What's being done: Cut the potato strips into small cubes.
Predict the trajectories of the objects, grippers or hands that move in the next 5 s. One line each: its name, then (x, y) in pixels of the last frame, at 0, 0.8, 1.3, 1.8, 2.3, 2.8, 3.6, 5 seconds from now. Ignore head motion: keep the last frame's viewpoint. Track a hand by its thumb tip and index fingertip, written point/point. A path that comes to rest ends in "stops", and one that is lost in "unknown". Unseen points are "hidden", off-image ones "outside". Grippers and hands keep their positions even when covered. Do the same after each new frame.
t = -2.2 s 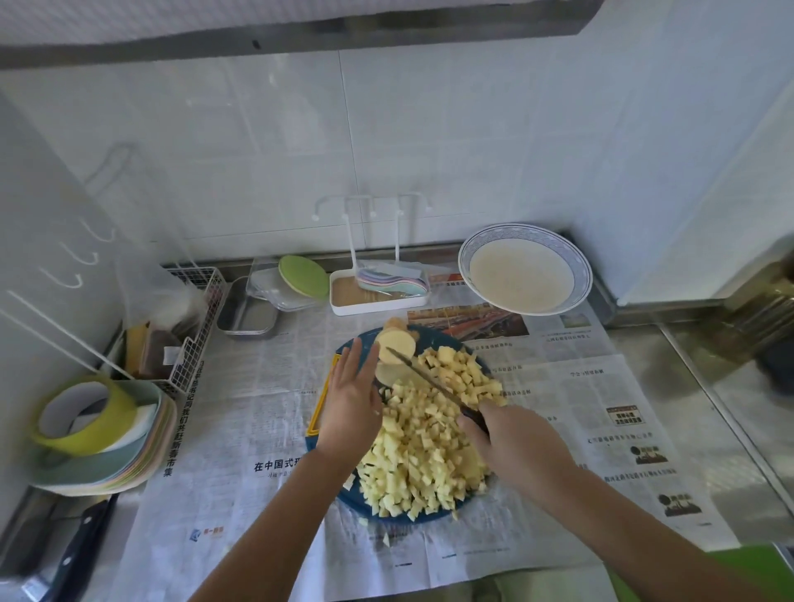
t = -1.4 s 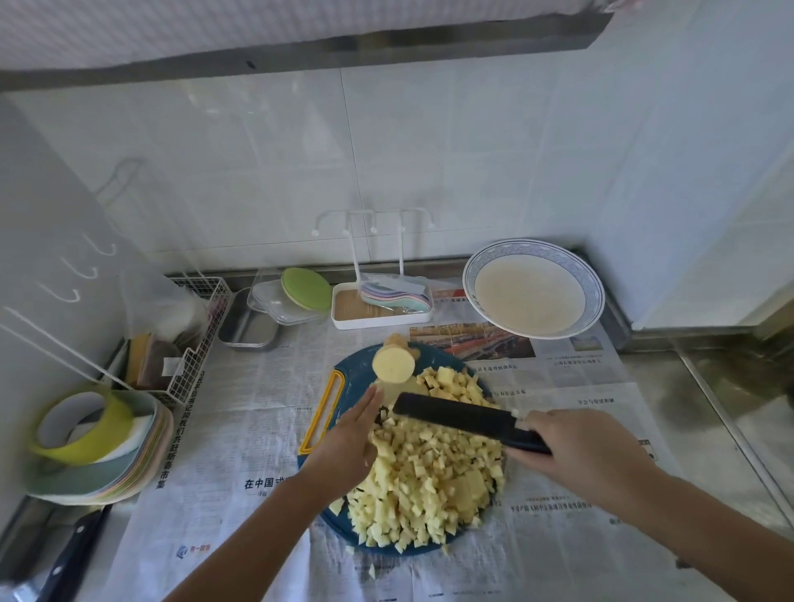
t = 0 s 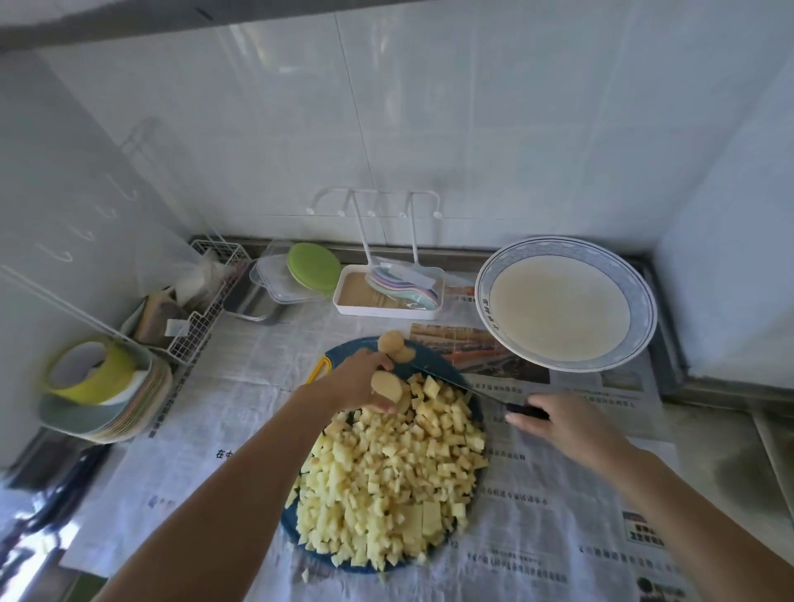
black kitchen knife: (486, 397) (485, 398) (473, 395) (410, 353) (397, 347) (396, 338) (411, 363) (367, 355)
stack of potato slices: (387, 391) (383, 387) (356, 374) (369, 412) (343, 410) (358, 399) (345, 373) (352, 385)
left hand: (396, 411)/(393, 365) (384, 397)/(386, 361) (357, 375)/(356, 358) (362, 420)/(371, 396) (334, 413)/(344, 385) (351, 385)/(367, 389) (336, 375)/(345, 364) (334, 368)/(351, 369)
right hand: (506, 416)/(536, 431) (504, 418)/(533, 435) (489, 409)/(524, 428) (391, 381)/(435, 400) (376, 386)/(409, 394) (380, 370)/(388, 375) (387, 401)/(401, 395) (356, 399)/(358, 382)

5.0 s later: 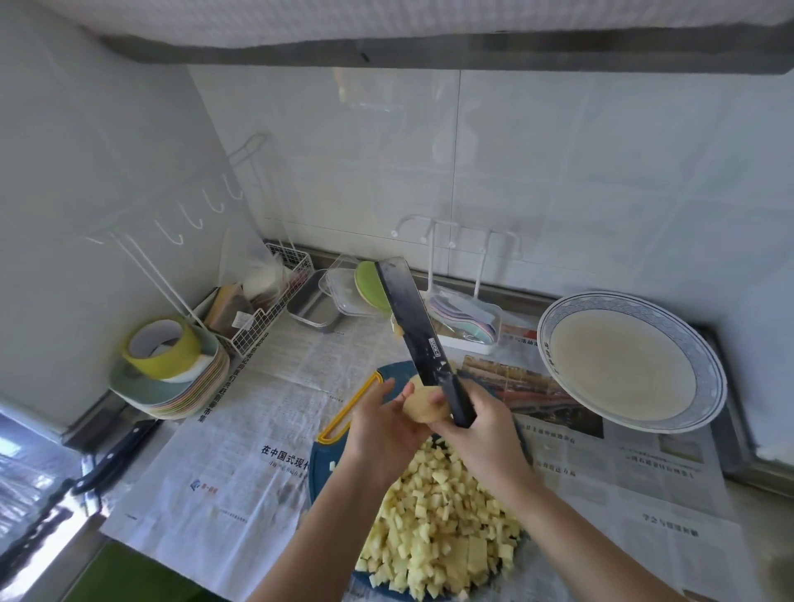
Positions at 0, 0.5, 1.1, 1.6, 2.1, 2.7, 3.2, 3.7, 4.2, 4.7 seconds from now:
black kitchen knife: (442, 375) (476, 382) (454, 410) (400, 429) (317, 551) (384, 497) (396, 488) (373, 529) (406, 515) (416, 515)
stack of potato slices: (423, 402) (407, 389) (377, 398) (340, 420) (290, 422) (324, 451) (320, 451) (318, 462) (336, 466) (337, 469)
pile of diced potato: (437, 525) (437, 525) (437, 525) (437, 525) (437, 525) (438, 498) (435, 493) (435, 493) (447, 488) (456, 496)
left hand: (403, 383)/(420, 386) (408, 399)/(394, 398) (355, 388)/(366, 387) (342, 429)/(346, 420) (283, 427)/(291, 417) (317, 456)/(320, 447) (315, 452)/(317, 431) (313, 460)/(322, 430) (330, 451)/(343, 420) (405, 501)/(424, 455)
right hand: (424, 417)/(431, 400) (425, 416)/(444, 419) (392, 428)/(417, 440) (359, 430)/(368, 453) (316, 547)/(311, 601) (390, 506)/(382, 567) (404, 480)/(382, 536) (369, 549)/outside (412, 530)/(399, 594) (425, 514)/(397, 572)

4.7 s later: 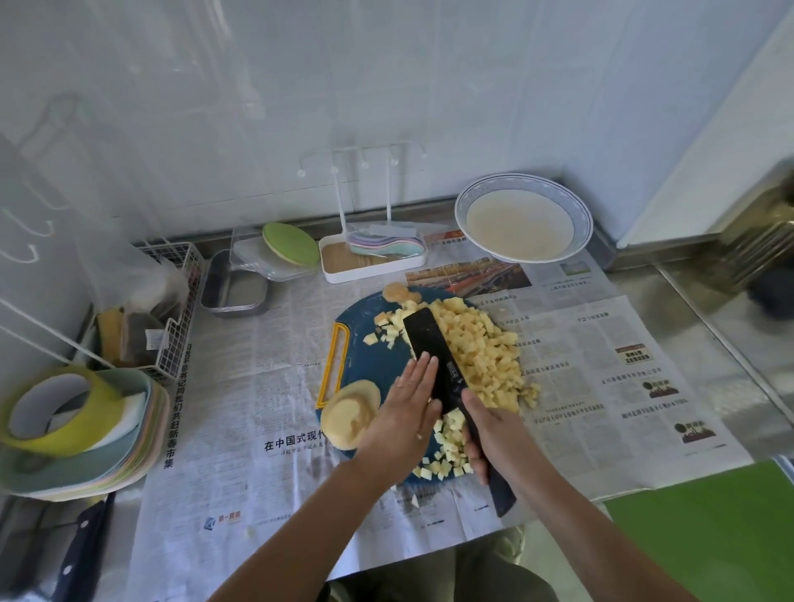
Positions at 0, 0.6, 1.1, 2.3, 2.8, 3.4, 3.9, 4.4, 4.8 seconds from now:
black kitchen knife: (455, 395) (500, 369) (443, 402) (421, 433) (421, 436) (418, 441) (415, 446) (410, 464) (443, 431)
stack of potato slices: (350, 413) (350, 413) (358, 411) (368, 419) (365, 422) (370, 419) (367, 422) (369, 439) (377, 441)
pile of diced potato: (478, 362) (464, 379) (470, 360) (465, 375) stops
left hand: (437, 395)/(433, 352) (402, 324)/(396, 314) (359, 456)/(356, 365) (365, 449)/(385, 390) (367, 427)/(364, 383) (381, 433)/(361, 391) (389, 421)/(335, 405) (368, 428)/(348, 400) (369, 410)/(375, 388)
right hand: (461, 391)/(465, 442) (504, 372)/(505, 429) (445, 414)/(460, 457) (424, 440)/(419, 476) (422, 444)/(431, 491) (419, 449)/(428, 491) (416, 453)/(419, 489) (404, 470)/(407, 500) (450, 426)/(454, 484)

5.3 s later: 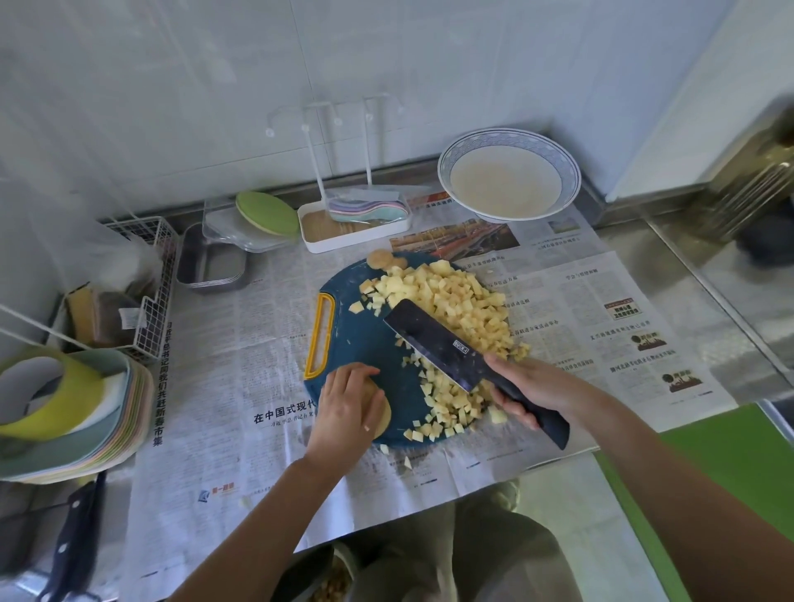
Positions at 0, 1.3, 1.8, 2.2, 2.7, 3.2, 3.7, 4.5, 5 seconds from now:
black kitchen knife: (474, 369) (381, 445) (368, 451) (377, 437) (380, 431) (363, 441) (364, 435) (354, 450) (369, 423)
stack of potato slices: (372, 407) (347, 407) (348, 406) (348, 409) (345, 409) (345, 407) (345, 407) (341, 410) (339, 413)
left hand: (377, 392)/(375, 374) (345, 407)/(337, 384) (347, 417)/(337, 395) (346, 411)/(336, 397) (347, 416)/(337, 395) (343, 416)/(338, 393) (342, 418)/(335, 400) (333, 419)/(333, 405) (337, 416)/(333, 413)
right hand: (480, 354)/(498, 403) (373, 453)/(384, 475) (355, 467)/(382, 456) (372, 446)/(382, 461) (378, 445)/(387, 474) (364, 468)/(369, 472) (357, 450)/(369, 460) (350, 475)/(367, 479) (366, 435)/(375, 471)

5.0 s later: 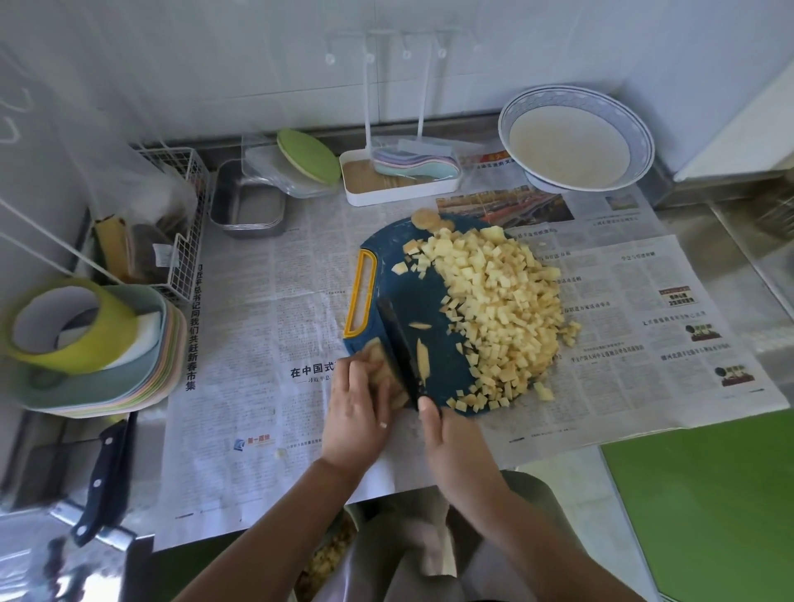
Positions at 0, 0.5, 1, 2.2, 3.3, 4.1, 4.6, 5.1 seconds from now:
black kitchen knife: (416, 387) (411, 401) (405, 418) (424, 386) (417, 393) (415, 383) (406, 405) (418, 389)
stack of potato slices: (381, 375) (384, 376) (384, 372) (402, 363) stops
left hand: (380, 378)/(373, 374) (373, 375)/(368, 371) (370, 379)/(370, 379) (396, 395)/(381, 361) (396, 386)/(384, 366) (376, 374)/(377, 363) (372, 374)/(377, 366) (379, 376)/(380, 368)
right hand: (415, 399)/(419, 436) (412, 425)/(420, 458) (400, 428)/(412, 446) (432, 401)/(445, 443) (424, 395)/(433, 430) (419, 396)/(436, 444) (401, 412)/(415, 444) (423, 393)/(430, 443)

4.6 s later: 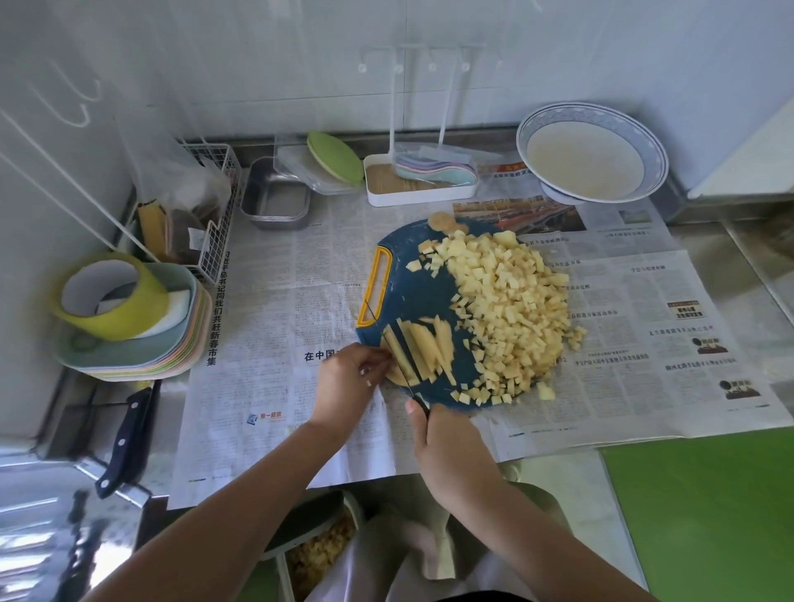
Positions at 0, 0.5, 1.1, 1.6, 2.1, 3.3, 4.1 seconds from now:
black kitchen knife: (412, 391) (424, 378) (416, 384) (411, 391) (406, 391) (409, 385) (418, 380)
stack of potato slices: (413, 354) (416, 352) (420, 351) (418, 351) (417, 350) (426, 350) (432, 349)
left hand: (381, 363)/(386, 355) (388, 365)/(389, 358) (388, 361)/(377, 364) (390, 370)/(381, 374) stops
right hand: (406, 396)/(418, 430) (429, 383)/(433, 430) (423, 397)/(424, 430) (413, 400)/(421, 428) (403, 398)/(413, 423) (418, 392)/(429, 424) (425, 389)/(439, 433)

